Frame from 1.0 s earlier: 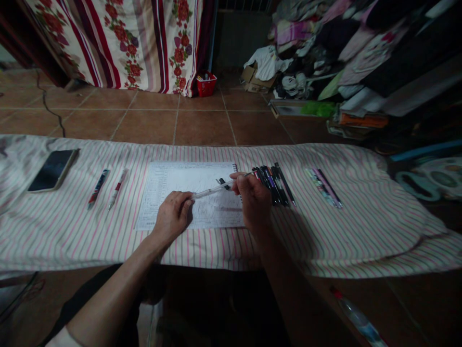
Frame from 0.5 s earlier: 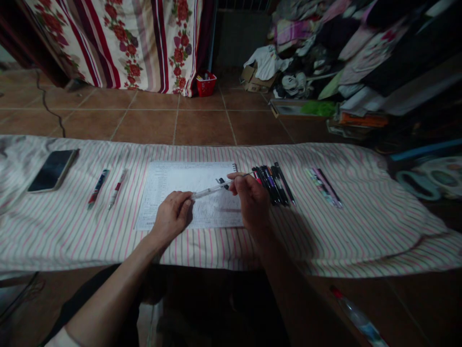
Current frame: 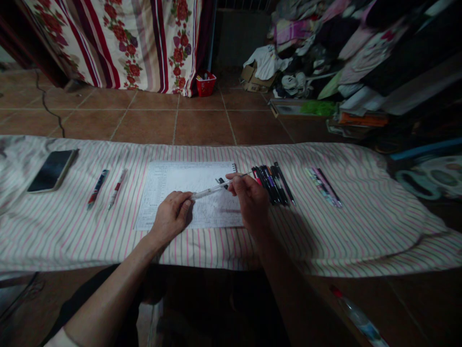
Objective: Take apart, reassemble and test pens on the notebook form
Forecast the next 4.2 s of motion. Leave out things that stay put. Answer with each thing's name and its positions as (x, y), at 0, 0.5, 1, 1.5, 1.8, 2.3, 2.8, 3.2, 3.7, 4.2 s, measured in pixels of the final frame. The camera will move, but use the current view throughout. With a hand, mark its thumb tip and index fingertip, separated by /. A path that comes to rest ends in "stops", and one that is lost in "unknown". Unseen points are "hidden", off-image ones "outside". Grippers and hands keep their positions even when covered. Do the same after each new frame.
thin pen refill: (229, 183) (224, 185) (219, 187) (213, 188) (211, 190) (205, 191) (203, 182) stops
black pen grip sleeve: (225, 187) (225, 187) (225, 187) (225, 187) (225, 187) (225, 187) (225, 187) (224, 186) (227, 176) (224, 176)
right hand: (235, 177)/(226, 180) (227, 179)/(222, 180) (221, 183)/(215, 183) (214, 187)/(208, 185) (212, 188)/(205, 185) (209, 191)/(201, 196) (227, 183)/(226, 181) (226, 189)/(226, 185) (232, 182)/(231, 176) (229, 182)/(223, 175)

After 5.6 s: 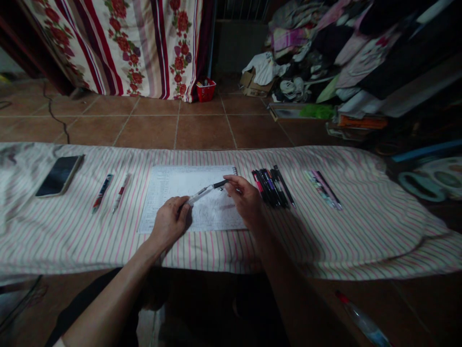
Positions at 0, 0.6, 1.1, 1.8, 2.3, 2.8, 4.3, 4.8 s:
black pen grip sleeve: (219, 184) (218, 185) (213, 189) (210, 192) (209, 193) (207, 194) (210, 191) (209, 190)
left hand: (187, 204)/(191, 200) (190, 205)/(194, 202) (191, 206)/(195, 202) (195, 206)/(198, 199) (198, 205)/(200, 202) (198, 207)/(200, 203) (205, 206)/(207, 207) (205, 206)/(206, 206)
right hand: (226, 184)/(223, 179) (224, 185)/(222, 179) (220, 189)/(215, 183) (215, 192)/(212, 185) (211, 193)/(209, 187) (208, 192)/(208, 193) (209, 194)/(207, 193) (209, 194)/(205, 192)

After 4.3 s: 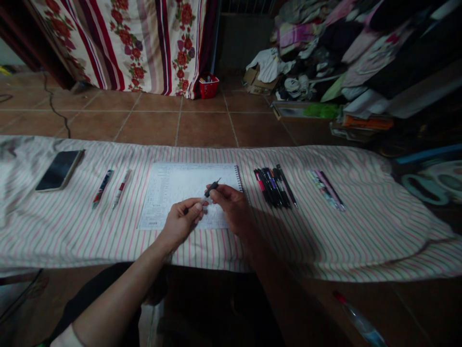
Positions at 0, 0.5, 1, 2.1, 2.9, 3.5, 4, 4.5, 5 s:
black pen grip sleeve: (211, 189) (210, 188) (212, 190) (234, 178) (231, 182) (230, 184) (222, 187) (222, 187) (213, 193)
right hand: (210, 192)/(208, 191) (210, 192)/(206, 190) (209, 192)/(207, 187) (233, 181)/(237, 178) (239, 176)/(232, 175) (235, 179)/(234, 178) (226, 182)/(226, 180) (225, 185)/(225, 179) (215, 190)/(217, 182)

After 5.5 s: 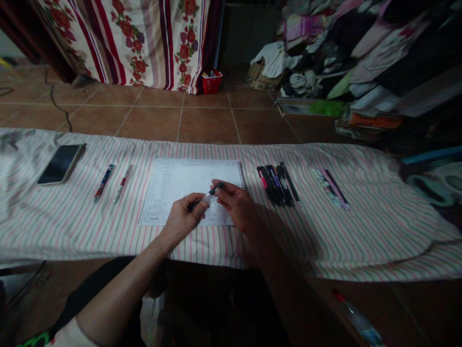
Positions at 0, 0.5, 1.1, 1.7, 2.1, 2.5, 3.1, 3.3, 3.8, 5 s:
clear pen barrel: (206, 198) (205, 196) (207, 198) (204, 195) (195, 191) (193, 193) (191, 194) (190, 193) (190, 195) (203, 196)
black pen grip sleeve: (215, 189) (215, 189) (217, 189) (212, 186) (200, 179) (199, 182) (197, 184) (196, 184) (197, 186) (210, 191)
left hand: (209, 202)/(209, 201) (206, 203)/(207, 201) (208, 203)/(210, 204) (209, 199)/(209, 190) (200, 194)/(198, 185) (198, 196)/(197, 190) (197, 194)/(196, 194) (198, 193)/(195, 195) (198, 195)/(197, 197) (208, 200)/(209, 198)
right hand: (215, 189)/(213, 182) (214, 190)/(213, 185) (215, 189)/(213, 187) (214, 186)/(212, 178) (234, 182)/(232, 179) (227, 181)/(225, 179) (223, 180)/(221, 179) (218, 181)/(221, 179) (216, 180)/(218, 182) (226, 176)/(224, 175)

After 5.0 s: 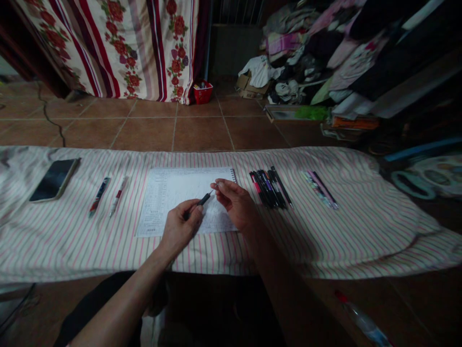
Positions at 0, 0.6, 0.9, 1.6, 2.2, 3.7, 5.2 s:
small pen tip cone: (219, 190) (219, 190) (219, 190) (219, 190) (219, 190) (212, 187) (206, 195)
right hand: (219, 183)/(217, 182) (215, 185)/(213, 183) (213, 186)/(210, 184) (208, 190)/(206, 187) (228, 182)/(227, 178) (215, 185)/(214, 182) (206, 193)/(206, 190)

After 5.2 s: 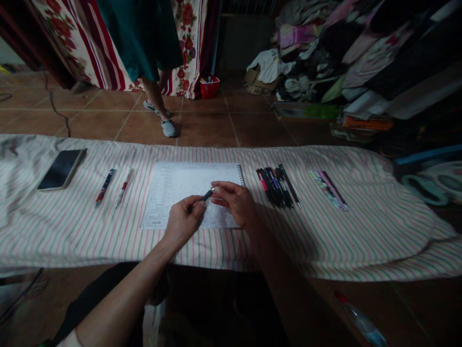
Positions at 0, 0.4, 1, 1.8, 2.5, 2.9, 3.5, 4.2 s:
clear pen barrel: (200, 201) (198, 202) (196, 203) (208, 205) (209, 205) (210, 205) (213, 205) (215, 207)
black pen grip sleeve: (206, 196) (206, 196) (205, 197) (216, 199) (217, 200) (219, 202) (222, 202) (224, 202)
small pen tip cone: (213, 190) (212, 191) (212, 192) (226, 195) (227, 198) (229, 199) (232, 201) (235, 199)
right hand: (213, 188)/(213, 185) (212, 188)/(213, 186) (211, 191)/(212, 189) (225, 193)/(225, 190) (226, 195)/(226, 194) (227, 196)/(227, 196) (228, 197)/(230, 199) (231, 195)/(233, 198)

